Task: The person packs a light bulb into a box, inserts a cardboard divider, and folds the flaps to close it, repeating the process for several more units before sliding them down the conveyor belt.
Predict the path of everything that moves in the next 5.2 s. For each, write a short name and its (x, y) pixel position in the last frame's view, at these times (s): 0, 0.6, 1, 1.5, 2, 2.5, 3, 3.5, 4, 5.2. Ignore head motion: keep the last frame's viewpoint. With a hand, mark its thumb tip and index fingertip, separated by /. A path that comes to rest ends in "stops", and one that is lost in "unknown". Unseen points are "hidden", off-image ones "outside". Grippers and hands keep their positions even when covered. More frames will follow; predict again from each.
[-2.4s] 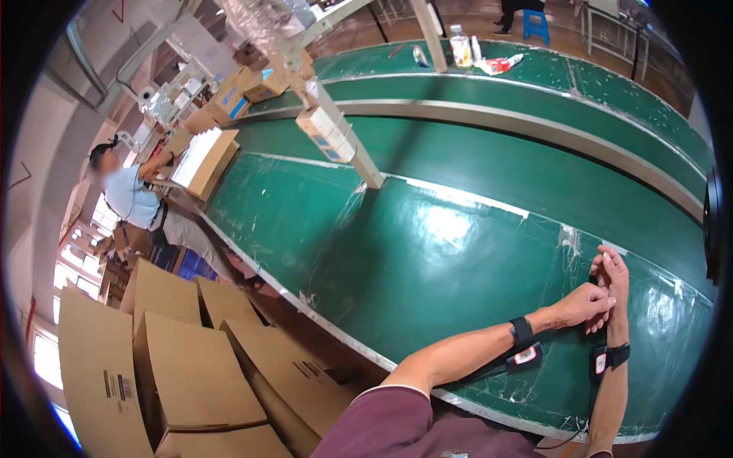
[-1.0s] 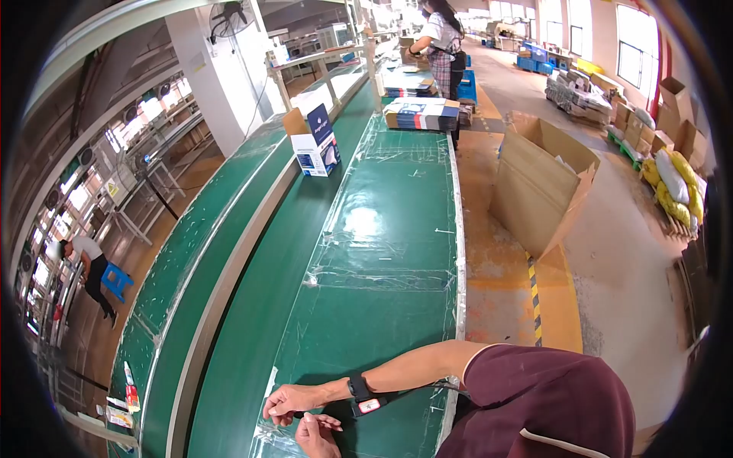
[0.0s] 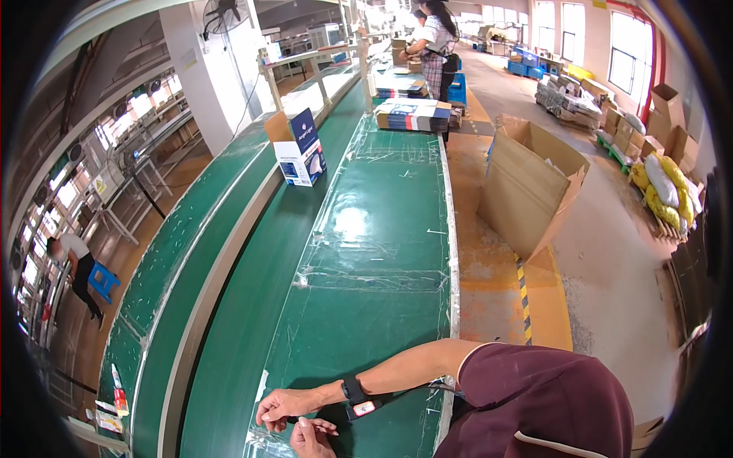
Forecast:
blue and white light bulb box: (300, 158) (300, 158) (300, 158) (300, 158) (275, 190) (263, 420) outside outside outside outside
left hand: (301, 419)/(319, 425) (301, 419)/(320, 427) (301, 419)/(320, 426) (301, 420)/(319, 428) (302, 420)/(320, 426) (308, 426)/(240, 443) outside outside/(280, 452) (277, 445)/(284, 433) (297, 447)/(295, 442)
right hand: (264, 420)/(262, 426) (264, 419)/(263, 426) (263, 415)/(261, 421) (284, 192)/(280, 179) (274, 181)/(276, 181) (290, 433)/(293, 429) (305, 417)/(294, 427) (326, 445)/(278, 419) (287, 443)/(254, 410) (305, 431)/(269, 412)

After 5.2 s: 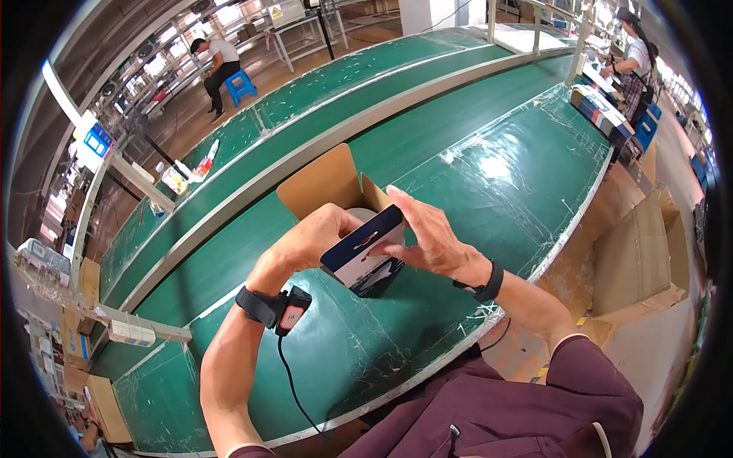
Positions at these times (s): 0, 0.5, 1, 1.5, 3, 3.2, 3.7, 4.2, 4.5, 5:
blue and white light bulb box: (361, 244) (352, 236) (355, 237) (367, 241) (372, 258) (371, 255) (371, 256) (372, 249) (370, 252) (377, 249)
left hand: (368, 250)/(366, 248) (291, 260)/(262, 216) (369, 276)/(362, 248) (371, 282)/(365, 271) (383, 293)/(364, 234) (382, 296)/(376, 266) (371, 295)/(363, 274) (363, 265)/(334, 241) (358, 259)/(326, 231) (378, 221)/(367, 209)
right hand: (383, 245)/(392, 189) (371, 205)/(364, 168) (391, 261)/(377, 229) (411, 266)/(396, 258) (378, 232)/(359, 227) (395, 261)/(374, 248) (405, 279)/(385, 273) (391, 268)/(382, 240) (385, 242)/(388, 206) (389, 239)/(385, 207)

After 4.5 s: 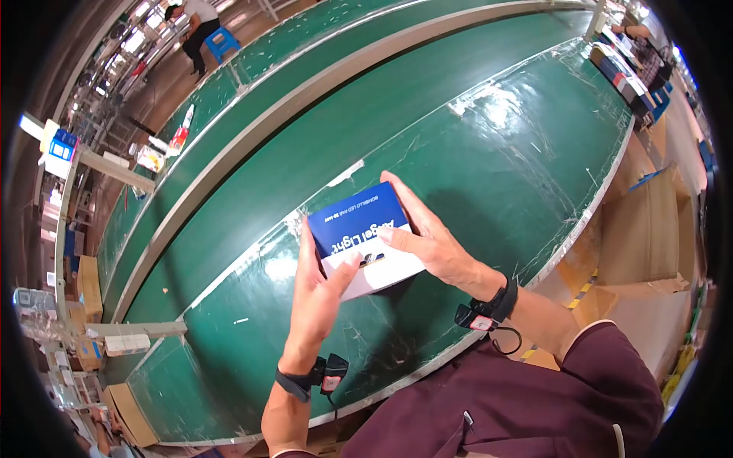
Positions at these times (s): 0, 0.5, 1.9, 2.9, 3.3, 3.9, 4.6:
blue and white light bulb box: (365, 243) (374, 238) (259, 351) (313, 366) (314, 362) (231, 384) (158, 363)
left hand: (349, 253)/(308, 215) (373, 202)/(359, 183) (293, 342)/(235, 311) (360, 387)/(273, 355) (356, 395)/(278, 356) (256, 391)/(194, 371) (157, 362)/(132, 366)
right hand: (385, 234)/(386, 177) (389, 227)/(383, 180) (398, 284)/(392, 272) (337, 359)/(316, 313) (342, 359)/(317, 317) (326, 386)/(305, 323) (380, 318)/(371, 284)

